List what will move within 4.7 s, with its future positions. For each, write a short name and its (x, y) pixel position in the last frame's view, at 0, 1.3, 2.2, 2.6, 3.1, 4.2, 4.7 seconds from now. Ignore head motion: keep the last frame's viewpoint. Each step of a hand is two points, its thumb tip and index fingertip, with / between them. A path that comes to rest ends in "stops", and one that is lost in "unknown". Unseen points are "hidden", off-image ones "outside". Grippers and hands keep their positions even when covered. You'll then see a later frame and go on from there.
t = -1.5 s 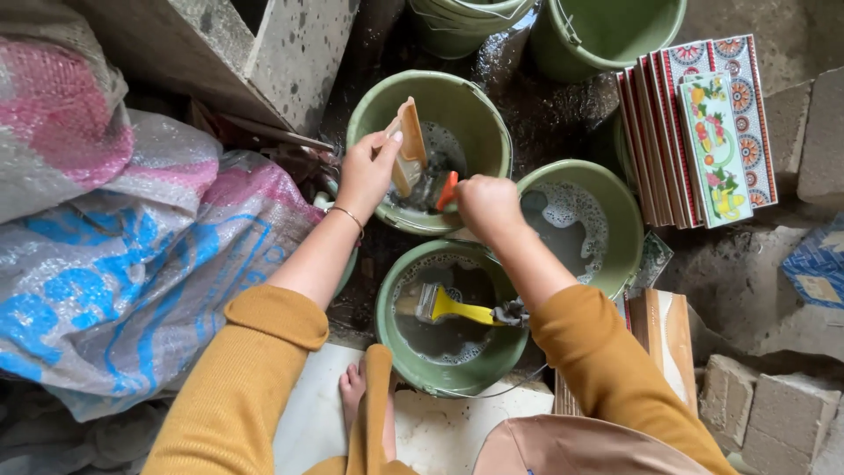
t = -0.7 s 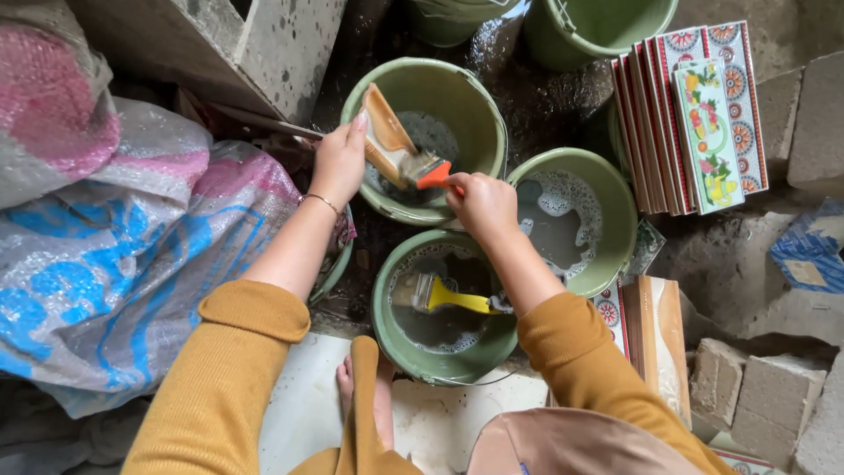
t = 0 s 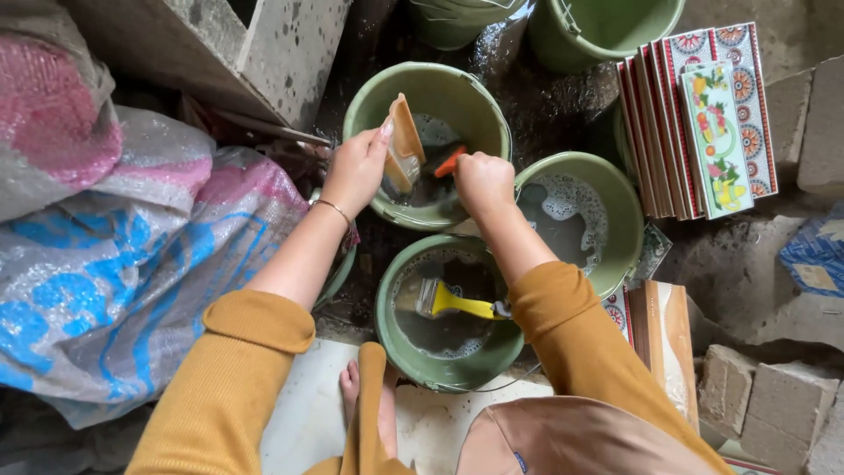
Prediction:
tan and white border tile: (402, 142) (416, 132) (395, 119) (396, 119) (405, 123) (397, 139) (399, 138)
left hand: (388, 130)/(391, 136) (398, 143)/(408, 100) (389, 111)/(376, 101) (378, 114)/(376, 105) (385, 116)/(387, 108) (375, 132)/(370, 118) (379, 135)/(375, 121)
right hand: (459, 175)/(465, 172) (442, 185)/(440, 180) (486, 171)/(481, 166) (481, 164)/(475, 160) (488, 161)/(481, 154) (468, 167)/(464, 161) (466, 158)/(459, 155)

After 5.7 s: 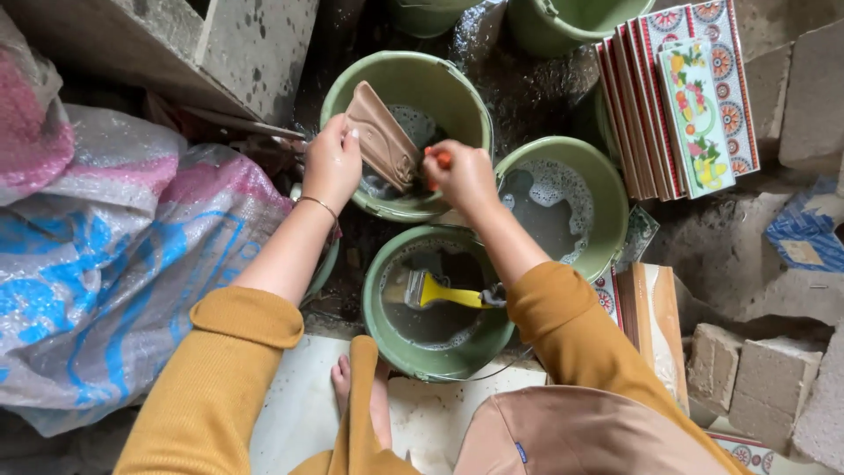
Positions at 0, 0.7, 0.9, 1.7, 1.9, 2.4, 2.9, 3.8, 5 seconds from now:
orange-handled paintbrush: (434, 161) (421, 134) (418, 160) (406, 128) (456, 99) (420, 147) (424, 170) (418, 173) (500, 153)
left hand: (354, 134)/(352, 119) (352, 122)/(356, 116) (347, 126)/(351, 121) (375, 142)/(376, 132) (379, 142)/(374, 125) (361, 120)/(371, 127) (362, 139)/(357, 137) (352, 133)/(377, 122) (299, 145)/(302, 135)
right hand: (426, 162)/(429, 156) (453, 140)/(447, 136) (437, 166)/(434, 161) (429, 148)/(427, 146) (492, 108)/(484, 104) (462, 153)/(455, 151) (414, 179)/(416, 175) (413, 184)/(416, 178) (553, 163)/(555, 167)

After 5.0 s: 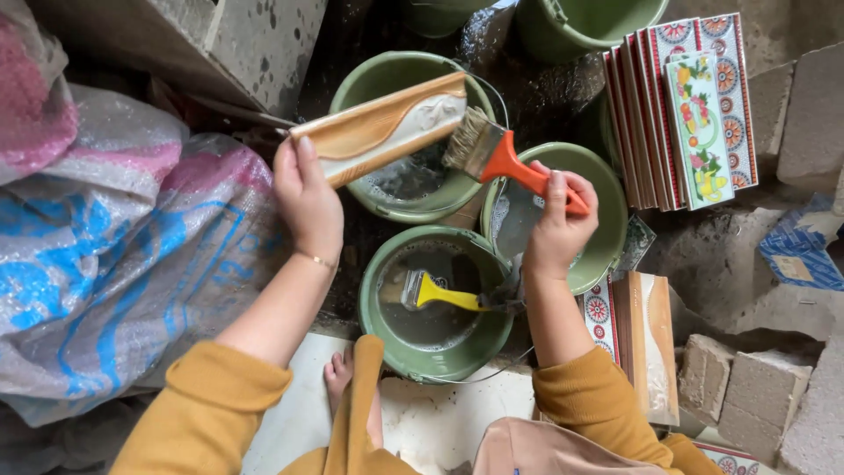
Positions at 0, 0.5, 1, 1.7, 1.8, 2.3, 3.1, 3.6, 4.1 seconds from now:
tan and white border tile: (380, 129) (431, 135) (438, 135) (440, 138) (442, 139) (438, 139) (437, 141) (434, 140) (429, 135)
orange-handled paintbrush: (504, 160) (511, 150) (406, 169) (407, 192) (459, 167) (511, 149) (470, 148) (491, 125) (532, 146)
left hand: (301, 142)/(305, 132) (357, 150)/(362, 146) (356, 152)/(369, 153) (356, 158)/(369, 160) (359, 161)/(369, 167) (372, 162)/(375, 167) (367, 166)/(369, 168) (366, 165)/(368, 166) (364, 150)/(365, 141)
right hand: (556, 172)/(558, 176) (560, 167)/(557, 169) (430, 161)/(431, 159) (432, 189)/(434, 186) (493, 163)/(495, 160) (537, 154)/(539, 151) (486, 185)/(477, 185) (500, 165)/(488, 163) (541, 189)/(537, 172)

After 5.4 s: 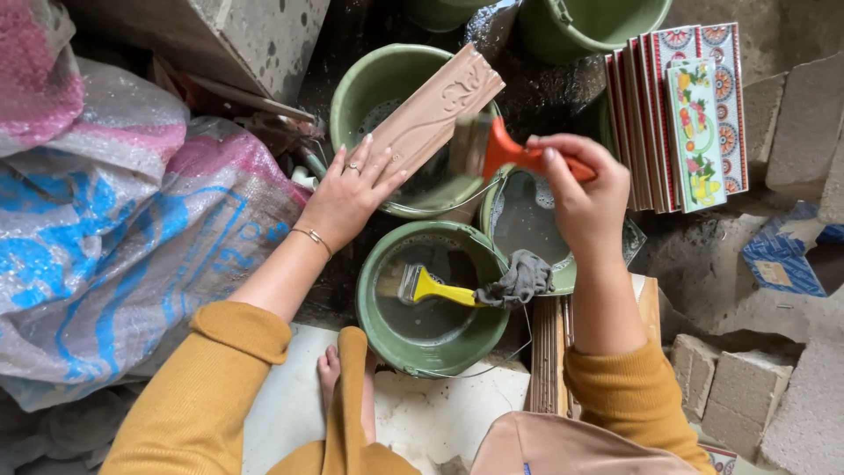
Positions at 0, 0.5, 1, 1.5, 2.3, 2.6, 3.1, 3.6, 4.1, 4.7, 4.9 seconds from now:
tan and white border tile: (425, 121) (422, 117) (416, 120) (422, 111) (419, 103) (420, 98) (458, 116) (501, 163) (439, 325) (436, 282) (403, 241)
orange-handled paintbrush: (504, 149) (491, 74) (471, 59) (427, 140) (458, 172) (439, 143) stops
yellow-handled paintbrush: (430, 286) (430, 286) (430, 286) (430, 286) (430, 286) (430, 286) (430, 286) (430, 286) (429, 297) (451, 313) (458, 319)
left hand: (382, 189)/(405, 173) (370, 190)/(403, 172) (380, 187)/(405, 170) (368, 178)/(374, 129) (380, 178)/(395, 146) (380, 151)/(395, 127) (429, 94)/(434, 83) (504, 106)/(481, 114) (444, 286)/(428, 280) (436, 266)/(421, 242) (422, 280)/(383, 253)
right hand: (541, 151)/(532, 143) (509, 87)/(502, 79) (472, 97)/(468, 78) (430, 184)/(426, 178) (479, 195)/(474, 185) (482, 213)/(490, 179) (554, 252)/(555, 223) (600, 310)/(590, 289) (454, 321)/(436, 303) (475, 318)/(470, 312) (474, 320)/(471, 316)

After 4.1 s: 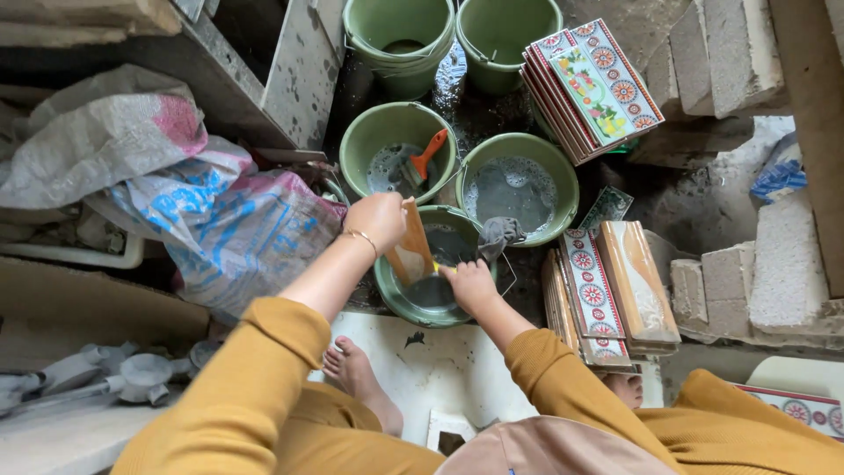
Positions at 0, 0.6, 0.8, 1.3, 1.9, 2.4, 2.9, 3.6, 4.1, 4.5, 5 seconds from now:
tan and white border tile: (410, 243) (418, 233) (404, 227) (406, 231) (406, 205) (422, 213) stops
yellow-handled paintbrush: (435, 268) (453, 275) (459, 277) (428, 240) (463, 196) (454, 259) (434, 213) (402, 215) (479, 187) (431, 205) (401, 222)
left hand: (402, 210)/(397, 214) (413, 219)/(402, 207) (424, 252)/(394, 242) (417, 252)/(413, 252) (401, 209)/(404, 210) (411, 226)/(410, 229) (412, 237)/(413, 238) (415, 247)/(412, 241) (414, 236)/(419, 237) stops
right hand: (455, 279)/(440, 270) (469, 270)/(466, 269) (469, 273)/(465, 270) (454, 245)/(438, 238) (494, 208)/(488, 191) (452, 259)/(454, 250) (440, 211)/(435, 204) (410, 203)/(407, 198) (496, 180)/(494, 176) (446, 202)/(441, 194) (412, 222)/(407, 213)

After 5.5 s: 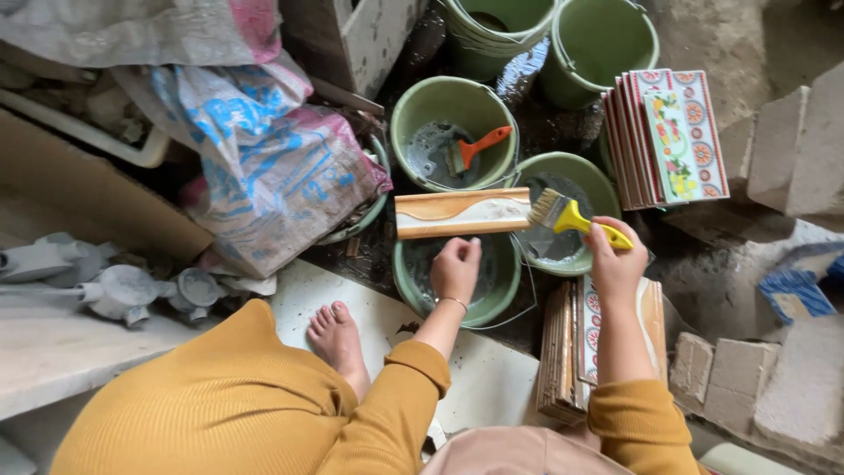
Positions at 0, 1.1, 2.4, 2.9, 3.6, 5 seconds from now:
tan and white border tile: (463, 212) (482, 190) (474, 201) stops
yellow-handled paintbrush: (571, 218) (531, 227) (492, 218) (501, 211) (512, 204) (439, 286)
woven sack with blue and pink print: (264, 158) (264, 158) (264, 158) (264, 158) (260, 154) (207, 167)
left hand: (479, 241)/(474, 253) (446, 191)/(451, 179) (437, 199)/(446, 190) (448, 240)/(439, 181) (380, 173)/(381, 167) (274, 121)/(278, 129)
right hand: (592, 227)/(594, 218) (562, 233)/(560, 226) (511, 226)/(514, 217) (521, 220)/(522, 212) (529, 215)/(530, 206) (414, 252)/(411, 244)

